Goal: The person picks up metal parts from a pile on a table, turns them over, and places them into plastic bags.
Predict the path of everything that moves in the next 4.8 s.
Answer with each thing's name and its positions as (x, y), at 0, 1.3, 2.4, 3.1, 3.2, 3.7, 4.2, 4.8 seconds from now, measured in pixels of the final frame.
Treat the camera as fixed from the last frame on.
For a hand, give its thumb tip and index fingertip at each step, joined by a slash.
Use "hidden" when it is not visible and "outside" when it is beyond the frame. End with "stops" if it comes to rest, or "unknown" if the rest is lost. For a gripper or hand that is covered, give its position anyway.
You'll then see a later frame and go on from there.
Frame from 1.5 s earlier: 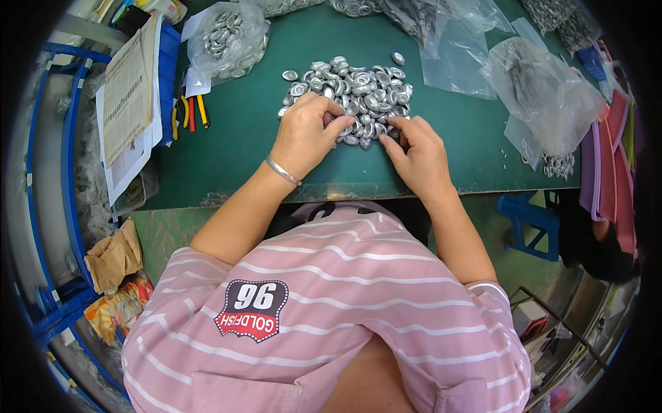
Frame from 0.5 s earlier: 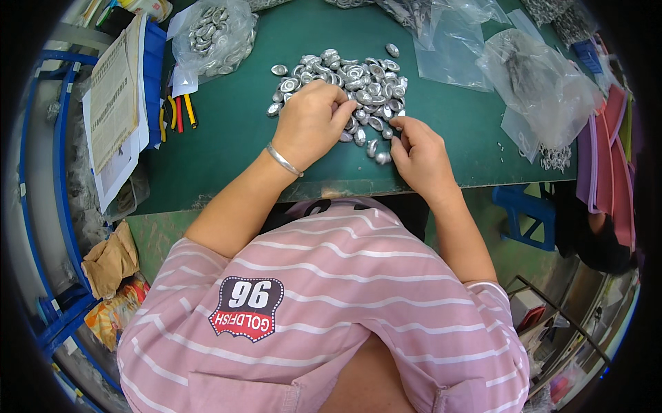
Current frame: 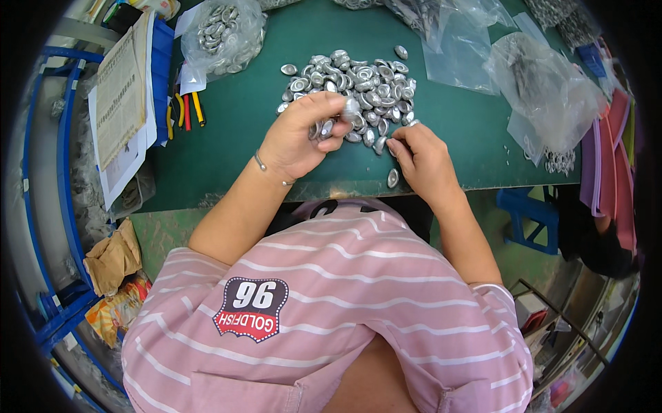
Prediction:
handful of silver oval parts: (324, 128) (327, 118) hidden (315, 94) (336, 113) hidden hidden (360, 143)
handful of silver oval parts: hidden (433, 140) (423, 122) (433, 135) (434, 137) (441, 147) (439, 150) (403, 126)
left hand: (336, 94)/(343, 104) (356, 112)/(352, 114) (366, 114)/(368, 101) (349, 96)/(347, 96) (362, 113)/(363, 104) (373, 125)/(371, 118) (375, 123)/(372, 114) (354, 97)/(377, 106)
right hand: (391, 144)/(397, 138) (420, 121)/(414, 120) (401, 111)/(399, 107) (387, 126)/(392, 116) (384, 121)/(391, 111) (424, 126)/(419, 124) (432, 127)/(425, 128) (374, 125)/(383, 106)

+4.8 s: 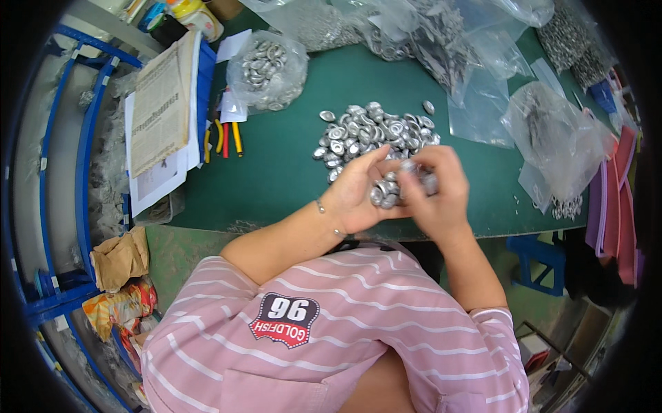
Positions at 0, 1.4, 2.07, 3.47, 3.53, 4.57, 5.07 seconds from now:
handful of silver oval parts: hidden (455, 177) (466, 181) hidden hidden hidden (405, 182)
left hand: (384, 149)/(404, 159) (321, 81)/(312, 73) (402, 173)/(412, 163) (381, 181)/(382, 173) (379, 180)/(382, 172) (372, 172)/(367, 166) (377, 174)/(370, 170)
right hand: (400, 178)/(409, 161) (451, 173)/(450, 165) (453, 166)/(450, 159) (399, 183)/(399, 176) (392, 186)/(395, 175) (391, 163)/(393, 155) (398, 184)/(403, 175)

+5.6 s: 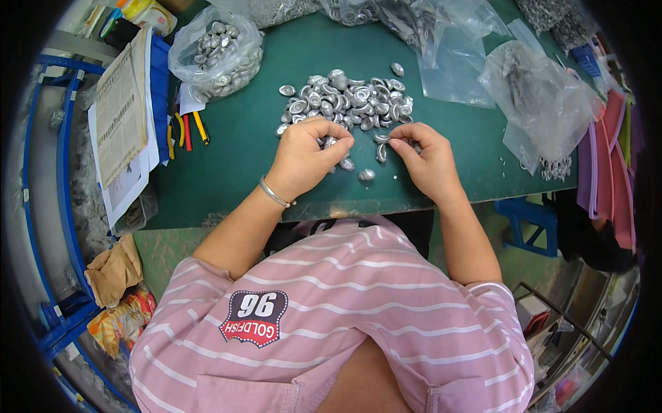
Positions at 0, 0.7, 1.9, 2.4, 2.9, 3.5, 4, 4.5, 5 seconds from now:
handful of silver oval parts: (329, 142) (336, 161) (323, 158) (191, 40) hidden hidden hidden hidden hidden
handful of silver oval parts: (414, 146) (389, 155) (390, 126) hidden hidden hidden hidden hidden hidden
left hand: (350, 143)/(346, 138) (343, 151)/(351, 150) (311, 124)/(333, 132) (181, 21)/(191, 17) (262, 97)/(258, 87) (262, 103)/(260, 97) (307, 160)/(298, 146) (310, 162)/(301, 156) (303, 156)/(304, 149)
right hand: (393, 142)/(393, 138) (381, 154)/(387, 145) (390, 107)/(379, 101) (351, 161)/(353, 150) (360, 154)/(351, 145) (342, 152)/(345, 144) (325, 159)/(335, 150) (337, 141)/(332, 139) (342, 145)/(340, 138)

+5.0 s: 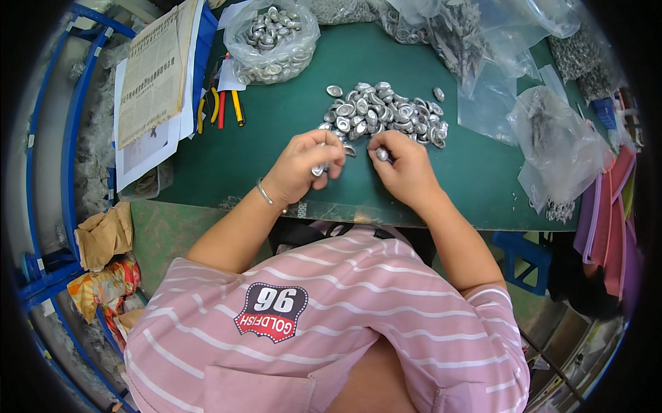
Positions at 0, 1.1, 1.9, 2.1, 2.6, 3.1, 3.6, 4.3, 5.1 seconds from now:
handful of silver oval parts: (320, 168) (332, 150) (333, 154) (330, 173) (307, 78) hidden hidden hidden hidden
handful of silver oval parts: (384, 154) hidden hidden (428, 148) hidden hidden hidden hidden hidden
left hand: (341, 158)/(342, 152) (345, 119)/(346, 134) (355, 155)/(351, 151) (350, 143)/(357, 153) (300, 51)/(311, 56) (343, 74)/(345, 59) (364, 131)/(367, 119) (387, 139)/(373, 128) (397, 147)/(395, 150)
right hand: (376, 155)/(376, 148) (371, 130)/(379, 123) (384, 150)/(385, 144) (421, 132)/(415, 122) (397, 130)/(402, 109) (392, 178)/(389, 155) (406, 167)/(406, 156) (405, 122)/(414, 114) (402, 166)/(404, 155)

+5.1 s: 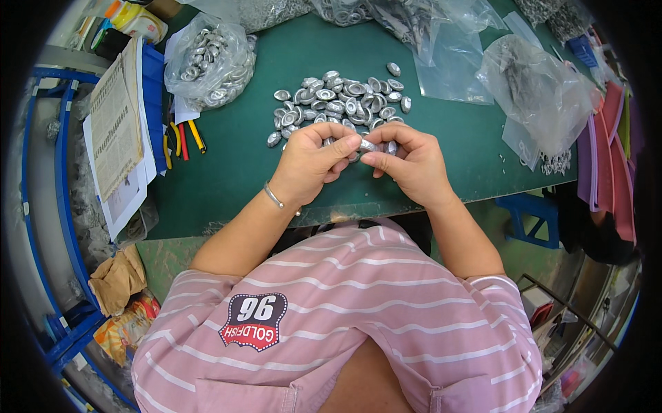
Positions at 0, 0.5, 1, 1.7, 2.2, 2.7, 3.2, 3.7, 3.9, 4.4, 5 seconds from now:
handful of silver oval parts: (328, 142) hidden hidden (329, 150) (331, 149) (333, 149) (346, 134) (357, 120) (354, 125) (346, 138) (358, 133)
handful of silver oval parts: (390, 148) hidden hidden (409, 153) (412, 148) (414, 144) (416, 141) (437, 139) (446, 138) (442, 139) (445, 125)
left hand: (355, 137)/(355, 140) (353, 166)/(351, 151) (330, 132)/(334, 127) (342, 129)/(348, 135) (366, 153)/(366, 139) (355, 121)/(356, 133) (375, 131)/(371, 122) (383, 137)/(383, 129) (380, 166)/(382, 150) (366, 110)/(366, 118) (388, 125)/(390, 118)
right hand: (366, 155)/(366, 143) (383, 142)/(386, 132) (391, 146)/(401, 138) (408, 159)/(405, 150) (390, 138)/(392, 133) (389, 139)/(395, 133) (403, 135)/(408, 132) (410, 130)/(415, 121) (422, 126)/(420, 123) (425, 131)/(422, 126) (424, 101)/(428, 102)

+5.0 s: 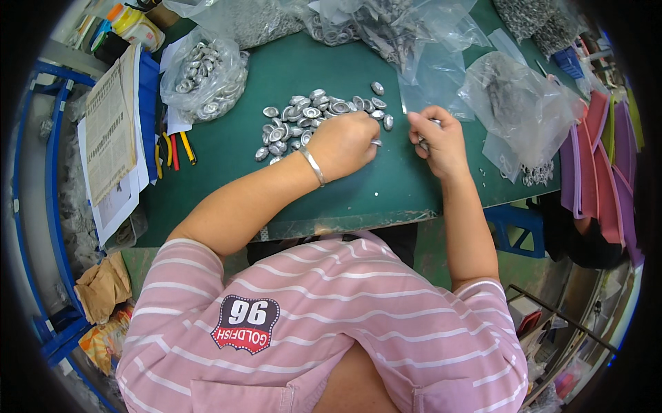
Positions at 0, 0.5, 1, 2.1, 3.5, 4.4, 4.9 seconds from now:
handful of silver oval parts: (341, 149) (350, 145) (216, 65) hidden hidden hidden hidden
handful of silver oval parts: (425, 141) (407, 116) hidden hidden hidden hidden hidden
handful of silver oval parts: hidden hidden hidden hidden (391, 111) (420, 105) (402, 96)
left hand: (371, 142)/(373, 136) (344, 119)/(366, 124) (205, 47)/(215, 40) (311, 185)/(312, 174) (355, 128)/(341, 124) (366, 99)/(354, 98) (325, 109)/(320, 105)
right hand: (406, 119)/(409, 119) (392, 109)/(397, 98) (377, 104)/(375, 88) (359, 123)/(367, 119) (372, 108)/(377, 103) (421, 84)/(415, 85) (381, 95)/(380, 91)

